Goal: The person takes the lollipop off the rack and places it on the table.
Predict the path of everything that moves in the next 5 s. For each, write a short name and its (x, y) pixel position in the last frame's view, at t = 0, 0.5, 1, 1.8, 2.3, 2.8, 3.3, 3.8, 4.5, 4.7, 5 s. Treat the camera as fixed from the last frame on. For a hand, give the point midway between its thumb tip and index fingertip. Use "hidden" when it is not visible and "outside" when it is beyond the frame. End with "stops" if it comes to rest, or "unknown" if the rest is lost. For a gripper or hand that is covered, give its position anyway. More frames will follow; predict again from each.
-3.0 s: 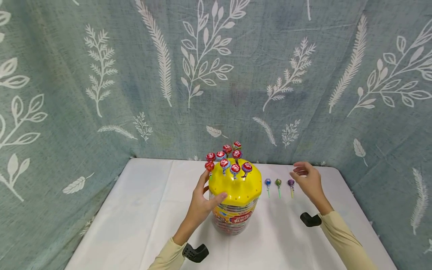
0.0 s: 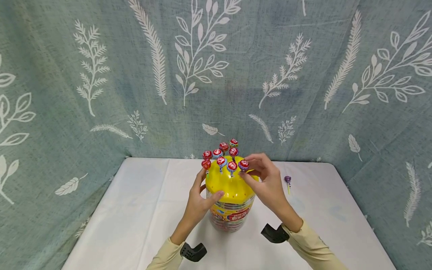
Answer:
purple lollipop with red top: (243, 166) (252, 160) (264, 159) (284, 159) (292, 161) (299, 166) (301, 169) (300, 173) (299, 180) stops
right hand: (235, 166) (243, 161) (255, 161) (274, 161) (283, 164) (290, 167) (292, 170) (290, 172) (291, 181) stops

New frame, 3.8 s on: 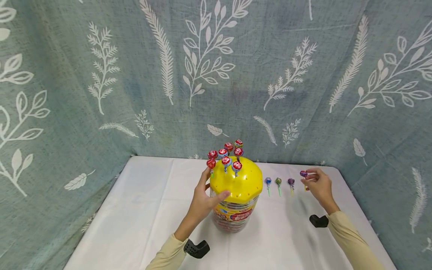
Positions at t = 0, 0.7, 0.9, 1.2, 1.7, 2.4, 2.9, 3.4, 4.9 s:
purple lollipop with red top: (304, 175) (302, 182) stops
right hand: (294, 174) (295, 184) (294, 186) (295, 185) (292, 179) (283, 162) (273, 162) (263, 163) (233, 166)

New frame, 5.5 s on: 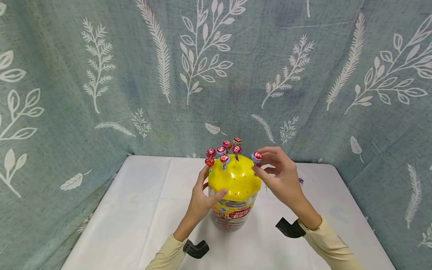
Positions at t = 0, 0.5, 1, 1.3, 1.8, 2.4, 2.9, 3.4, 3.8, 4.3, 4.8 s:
blue lollipop with red top: (257, 157) (273, 156) (288, 158) (295, 159) (304, 162) (313, 170) (315, 173) (314, 176) (310, 180) stops
right hand: (247, 161) (264, 160) (277, 161) (284, 161) (293, 164) (303, 171) (307, 175) (306, 179) (303, 184) (304, 181) (300, 165)

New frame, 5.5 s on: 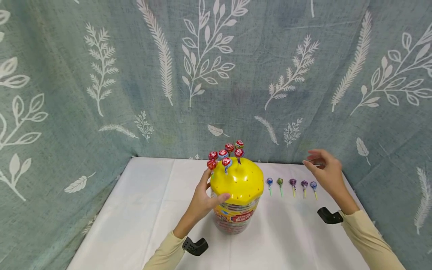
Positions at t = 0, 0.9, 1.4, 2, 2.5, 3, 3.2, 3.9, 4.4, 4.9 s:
purple lollipop with red top: (238, 154) (238, 154) (238, 154) (239, 153) (247, 145) (259, 146) (263, 147) (274, 161) (274, 175) (271, 186)
right hand: (297, 156) (257, 156) (234, 157) (232, 155) (239, 149) (251, 150) (256, 152) (266, 166) (266, 179) (261, 189)

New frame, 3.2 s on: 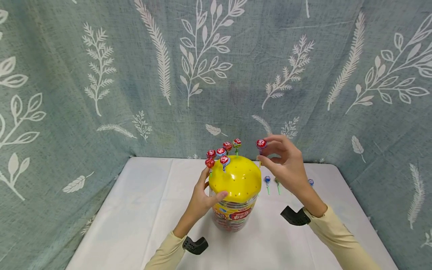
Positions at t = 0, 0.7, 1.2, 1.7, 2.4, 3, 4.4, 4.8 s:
purple lollipop with red top: (261, 145) (271, 159) (271, 173) (268, 184) (260, 198) (260, 203) stops
right hand: (253, 149) (263, 164) (263, 177) (259, 187) (252, 200) (252, 204) (255, 155) (236, 145)

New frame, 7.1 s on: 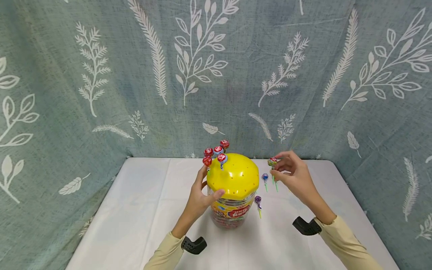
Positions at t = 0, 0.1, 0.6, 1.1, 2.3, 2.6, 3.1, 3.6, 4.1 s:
green lollipop with red top: (273, 163) (273, 164) (274, 176) (272, 189) (269, 199) (269, 199) (269, 199) (269, 199) hidden
right hand: (264, 165) (265, 167) (266, 178) (264, 190) (264, 189) (264, 173) (255, 158) (236, 147) (217, 147)

